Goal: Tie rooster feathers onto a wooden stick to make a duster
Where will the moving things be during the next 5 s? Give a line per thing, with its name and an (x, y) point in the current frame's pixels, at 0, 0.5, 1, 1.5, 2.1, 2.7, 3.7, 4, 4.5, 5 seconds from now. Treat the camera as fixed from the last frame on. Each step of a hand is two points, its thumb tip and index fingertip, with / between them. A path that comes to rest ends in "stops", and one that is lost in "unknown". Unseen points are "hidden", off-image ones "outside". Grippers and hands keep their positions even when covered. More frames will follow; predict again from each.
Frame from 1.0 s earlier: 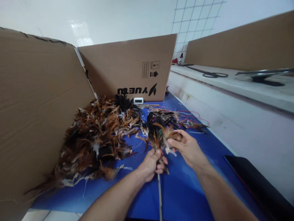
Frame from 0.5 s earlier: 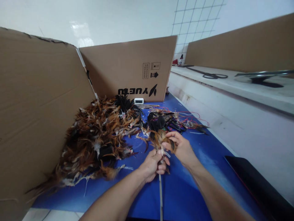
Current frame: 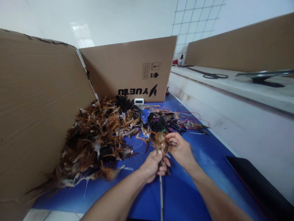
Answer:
wooden stick with feather bunch: (160, 152) (159, 153) (162, 155) (150, 135) (147, 137) (150, 142) (155, 146) (156, 148) (152, 143) (155, 146)
pale tying string: hidden hidden (179, 150) (178, 145) (169, 143) (166, 144) (163, 146) (164, 147) (166, 144) (164, 148)
small grey-brown feather: (168, 171) (168, 171) (168, 171) (163, 164) (164, 173) stops
left hand: (163, 148)/(166, 157) (166, 151)/(163, 156) (168, 152)/(164, 158) (155, 132)/(152, 136) (153, 136)/(149, 142) (156, 139)/(152, 146) (163, 143)/(160, 150) (164, 144)/(161, 151) (158, 140)/(160, 148) (163, 143)/(159, 149)
right hand: (162, 144)/(167, 139) (161, 145)/(165, 140) (181, 129)/(182, 130) (164, 168)/(166, 166) (170, 148)/(169, 147) (168, 145)/(166, 148) (164, 145)/(162, 148) (164, 145)/(163, 150) (168, 144)/(166, 147) (165, 147)/(163, 151)

